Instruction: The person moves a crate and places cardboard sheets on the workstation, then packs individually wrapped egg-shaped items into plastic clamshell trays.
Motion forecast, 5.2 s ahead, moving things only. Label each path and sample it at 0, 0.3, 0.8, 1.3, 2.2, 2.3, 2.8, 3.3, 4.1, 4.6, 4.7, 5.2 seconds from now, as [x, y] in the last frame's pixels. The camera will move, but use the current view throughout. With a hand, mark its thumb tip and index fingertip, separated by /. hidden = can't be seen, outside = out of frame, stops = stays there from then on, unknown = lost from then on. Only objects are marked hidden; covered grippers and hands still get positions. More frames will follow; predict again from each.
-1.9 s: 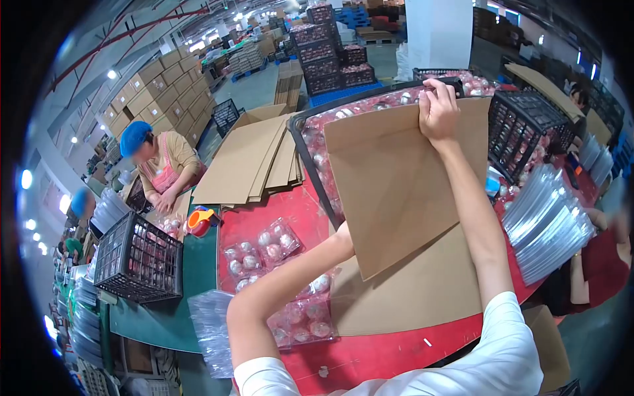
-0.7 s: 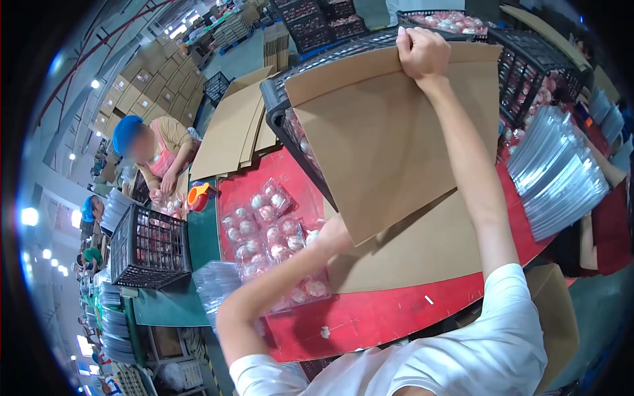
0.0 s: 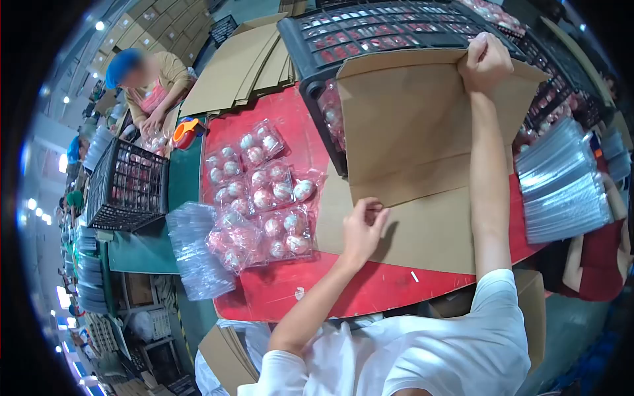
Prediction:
black plastic crate of wrapped eggs: [386, 45] [393, 46] [391, 41] [376, 27] [386, 35] [385, 33] [387, 49] stops
creased cardboard sheet: [421, 124] [425, 127] [416, 129] [416, 116] [426, 127] [433, 131] [465, 226] [485, 252] [484, 318] [479, 326] [480, 330] [474, 309]
left hand: [388, 213]/[377, 204] [361, 206]/[356, 203] [379, 226]/[356, 190] [389, 250]/[358, 216] [344, 181]/[335, 176] [332, 179]/[333, 173] [325, 175]/[331, 170] [332, 180]/[327, 171] [328, 190]/[306, 169] [303, 118]/[302, 120] [301, 118]/[298, 121] [447, 245]/[467, 235]
right hand: [480, 33]/[474, 39] [478, 33]/[477, 44] [474, 34]/[472, 41] [453, 25]/[455, 32] [447, 43]/[459, 47] [457, 45]/[468, 52] [558, 191]/[545, 164] [567, 274]/[562, 233] [523, 365]/[529, 333] [520, 367]/[525, 341] [521, 368]/[525, 342] [523, 371]/[525, 351]

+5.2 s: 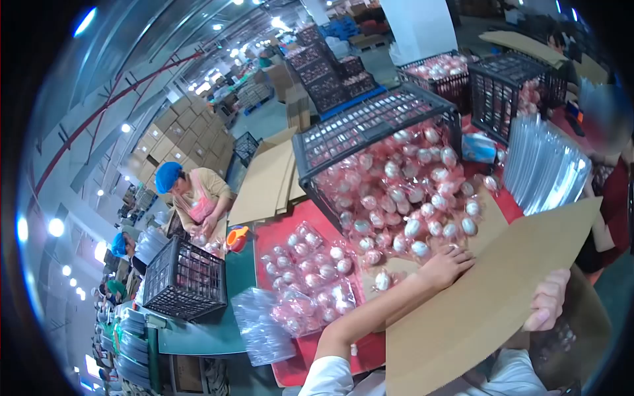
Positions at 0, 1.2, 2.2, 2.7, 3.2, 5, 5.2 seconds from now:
creased cardboard sheet: [485, 302] [403, 337] outside outside outside hidden hidden
left hand: [458, 271]/[472, 257] [360, 351]/[360, 337] outside outside outside unknown
right hand: [532, 316]/[532, 304] [478, 331]/[478, 312] [338, 393]/[331, 387] outside outside unknown

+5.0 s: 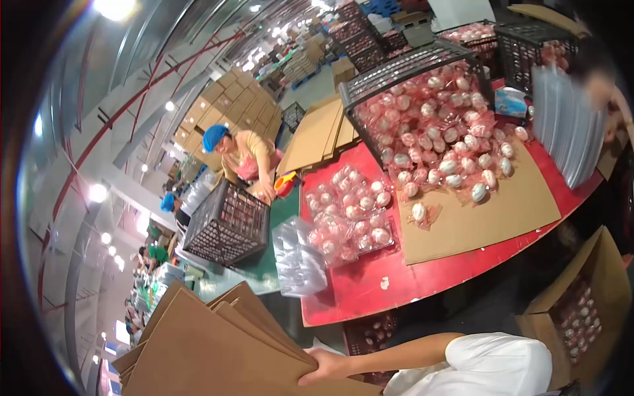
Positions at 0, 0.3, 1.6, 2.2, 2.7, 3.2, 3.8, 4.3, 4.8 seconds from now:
stack of cardboard sheets: hidden [208, 315] [386, 72] [395, 92] [385, 92] [398, 82] [398, 82] [398, 82] [403, 65]

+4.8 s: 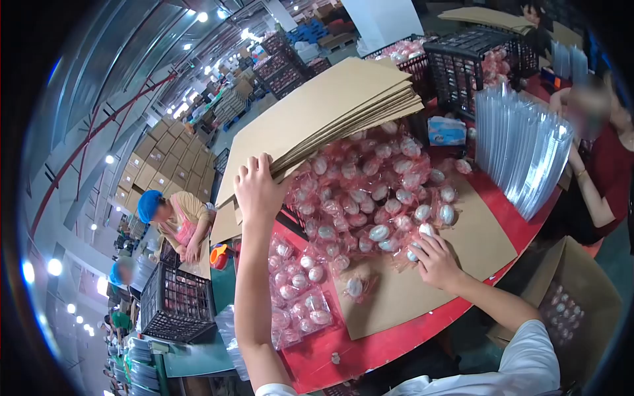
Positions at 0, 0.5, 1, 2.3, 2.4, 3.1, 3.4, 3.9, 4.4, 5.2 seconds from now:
stack of cardboard sheets: [317, 114] [309, 109] [303, 112] [272, 168] stops
filled clear clamshell tray: [310, 313] [310, 313] [310, 313] [310, 313] [310, 313] [313, 307] [334, 326] [312, 321] stops
left hand: [290, 176]/[267, 161] [287, 162]/[267, 154] [269, 161]/[264, 154] [310, 320]/[290, 299] [345, 331]/[330, 308] [324, 326]/[313, 305] [342, 354]/[319, 324] [314, 348]/[304, 334] [262, 376]/[257, 371] [335, 380]/[334, 380]

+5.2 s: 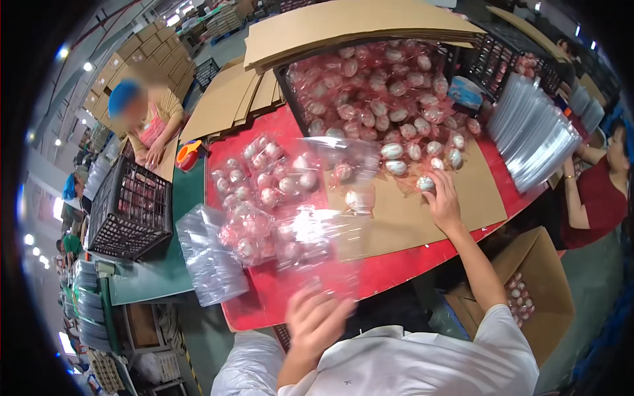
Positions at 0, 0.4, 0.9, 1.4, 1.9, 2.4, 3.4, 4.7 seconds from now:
empty clear clamshell tray: [332, 218] [391, 221] [386, 213] [390, 216] stops
wrapped egg-shaped item: [425, 183] [453, 177] [434, 215] [418, 223] [388, 272] [388, 269] [424, 191] [295, 203]
filled clear clamshell tray: [248, 234] [248, 234] [248, 234] [248, 234] [248, 234] [248, 234] [248, 234] [259, 245]
left hand: [345, 304]/[349, 302] [407, 278]/[413, 269] [392, 270]/[404, 256] [369, 252]/[367, 239] [397, 289]/[384, 253] [396, 284]/[380, 260] [257, 270]/[234, 254] [273, 266]/[250, 260]
right hand: [426, 192]/[431, 173] [459, 181]/[454, 169] [439, 214]/[427, 207] [427, 228]/[409, 210] [396, 288]/[388, 260] [392, 287]/[393, 252] [428, 201]/[435, 179] [307, 275]/[294, 235]

